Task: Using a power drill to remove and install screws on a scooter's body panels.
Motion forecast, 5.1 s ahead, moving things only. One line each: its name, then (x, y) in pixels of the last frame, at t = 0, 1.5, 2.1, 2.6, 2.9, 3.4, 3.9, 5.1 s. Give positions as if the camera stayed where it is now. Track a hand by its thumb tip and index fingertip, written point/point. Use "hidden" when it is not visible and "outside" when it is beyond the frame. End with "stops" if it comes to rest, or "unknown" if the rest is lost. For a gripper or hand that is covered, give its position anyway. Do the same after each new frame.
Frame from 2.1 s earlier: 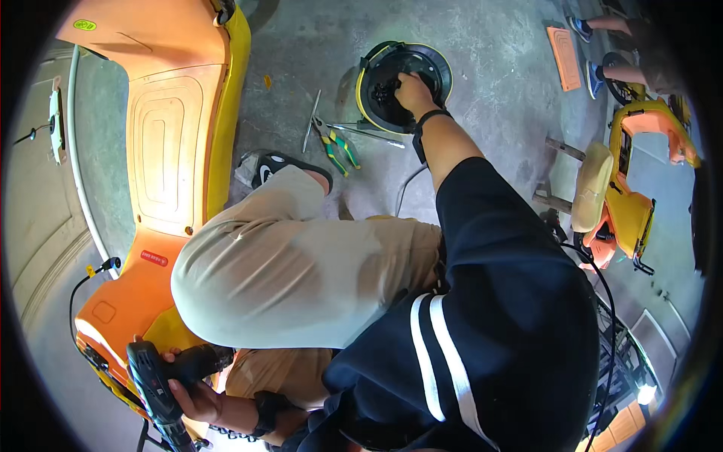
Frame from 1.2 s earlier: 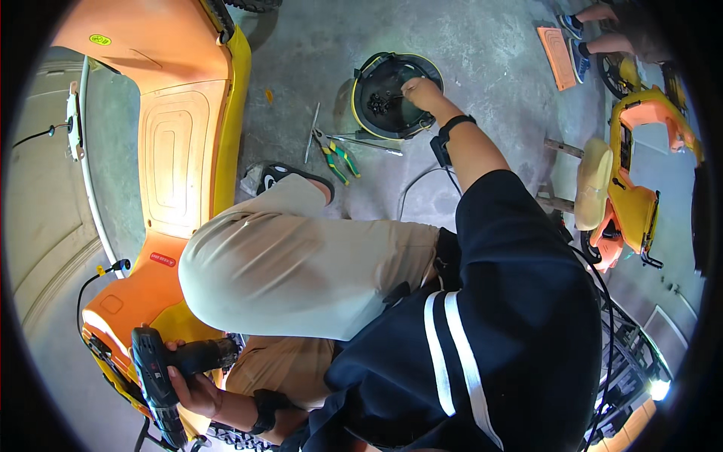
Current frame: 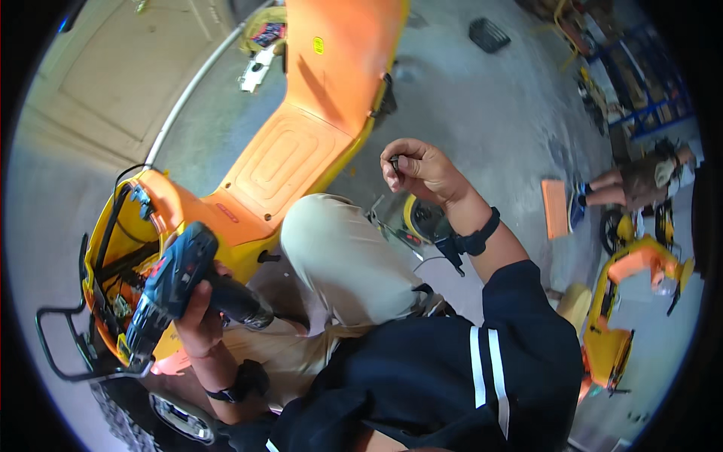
blue and black cordless drill: (179, 282) (212, 279) (210, 274) (207, 267) (202, 265) (183, 202) (143, 86) (103, 132)
small dark screw: (394, 163) (156, 180) (152, 180) hidden hidden hidden hidden hidden
left hand: (204, 284)/(196, 245) (229, 283)/(202, 237) (229, 279)/(199, 236) (229, 278)/(203, 238) (223, 270)/(202, 226) (206, 205)/(152, 146) (85, 180)/(90, 173) (136, 160)/(132, 145)
right hand: (403, 161)/(385, 160) (161, 177)/(150, 177) (155, 188)/(150, 173) (155, 185)/(154, 160) (222, 168)/(233, 145) (195, 230)/(178, 182) (165, 108)/(160, 92) (115, 132)/(101, 122)

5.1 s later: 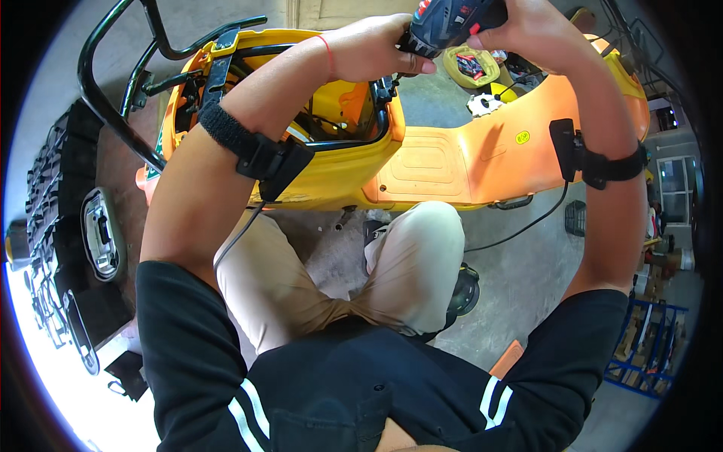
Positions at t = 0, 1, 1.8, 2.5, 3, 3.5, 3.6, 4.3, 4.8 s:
blue and black cordless drill: (450, 20) (427, 24) (428, 27) (424, 34) (425, 35) (424, 40) (425, 40) (415, 51) (415, 50)
left hand: (440, 73)/(425, 49) (434, 68)/(422, 52) (430, 71)/(417, 57) (461, 37)/(452, 10) (476, 26)/(473, 2) (481, 29)/outside (489, 27)/outside (467, 30)/outside (465, 30)/outside
right hand: (478, 52)/(467, 20) (474, 16)/outside (468, 43)/outside (476, 32)/(493, 1) (476, 26)/outside (479, 29)/outside (478, 31)/outside (471, 31)/(492, 1) (474, 28)/outside

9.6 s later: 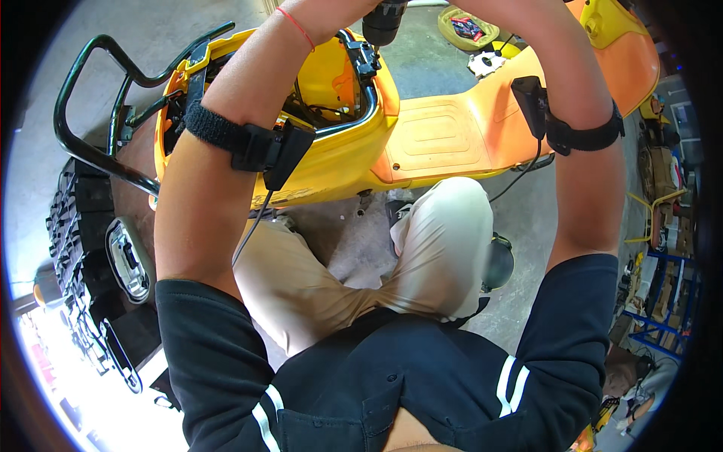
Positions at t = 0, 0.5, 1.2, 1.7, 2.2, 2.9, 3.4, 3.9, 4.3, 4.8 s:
blue and black cordless drill: (385, 18) (385, 27) (445, 32) (453, 22) (429, 30) (432, 37) (441, 37) (431, 33) (437, 36) outside
left hand: outside (421, 16)/outside (306, 42)/outside (195, 140)/(188, 112) (208, 125)/(213, 108) (296, 146)/(293, 152) (273, 176)/(268, 179) (272, 160)/(264, 164) (320, 19)/(317, 34) outside
right hand: outside (436, 19)/outside (453, 64)/(471, 37) (442, 57)/(448, 53) (426, 57)/(426, 61) (418, 55)/(418, 61) (430, 57)/(432, 54) (420, 59)/(426, 57) (420, 61)/(427, 53) (488, 9)/(500, 5)

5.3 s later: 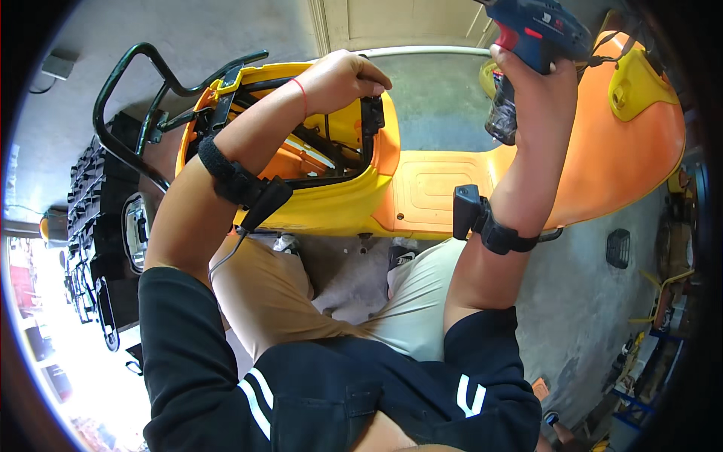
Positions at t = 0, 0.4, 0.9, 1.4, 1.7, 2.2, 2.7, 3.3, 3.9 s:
blue and black cordless drill: (538, 32) (512, 31) (521, 39) (474, 30) (428, 14) (411, 1) (417, 6) (416, 7) (406, 9)
left hand: (379, 89)/(383, 84) (377, 95)/(382, 87) (375, 98)/(382, 79) (412, 63)/(423, 15) (417, 49)/(427, 6) (403, 25)/outside (411, 32)/outside (407, 30)/outside (405, 32)/outside
right hand: (499, 48)/(524, 44) (470, 55)/(502, 45) (492, 66)/(526, 53) (491, 73)/(510, 35) (487, 43)/outside (456, 28)/outside (454, 30)/outside (454, 28)/outside (453, 36)/outside

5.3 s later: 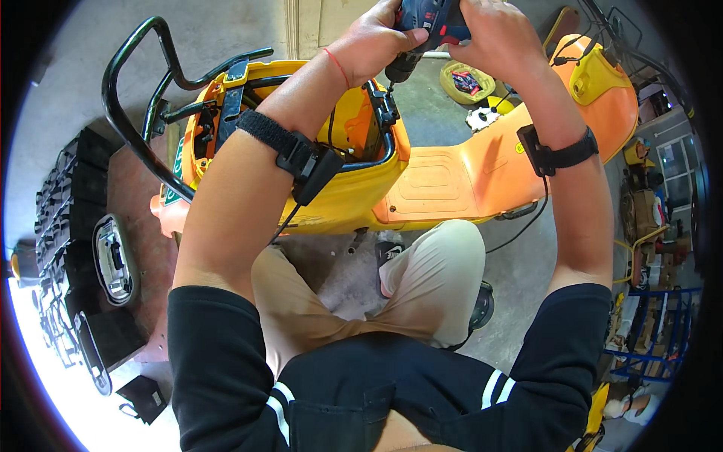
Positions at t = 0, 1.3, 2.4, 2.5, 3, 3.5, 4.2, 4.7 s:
blue and black cordless drill: (425, 20) (426, 22) (422, 22) (422, 23) (419, 19) (417, 19) (417, 18) (384, 11)
left hand: (425, 39)/(432, 2) (447, 33)/(430, 1) (448, 30)/(435, 4) (449, 30)/(438, 6) (439, 27)/outside (382, 91)/(385, 83) (380, 91)/(385, 87) (370, 98)/(381, 89)
right hand: (461, 42)/(472, 12) (455, 36)/(468, 10) (452, 41)/(456, 3) (452, 41)/(459, 4) (452, 45)/(462, 7) (452, 44)/(464, 12) (452, 40)/(463, 10) (422, 20)/(419, 0)

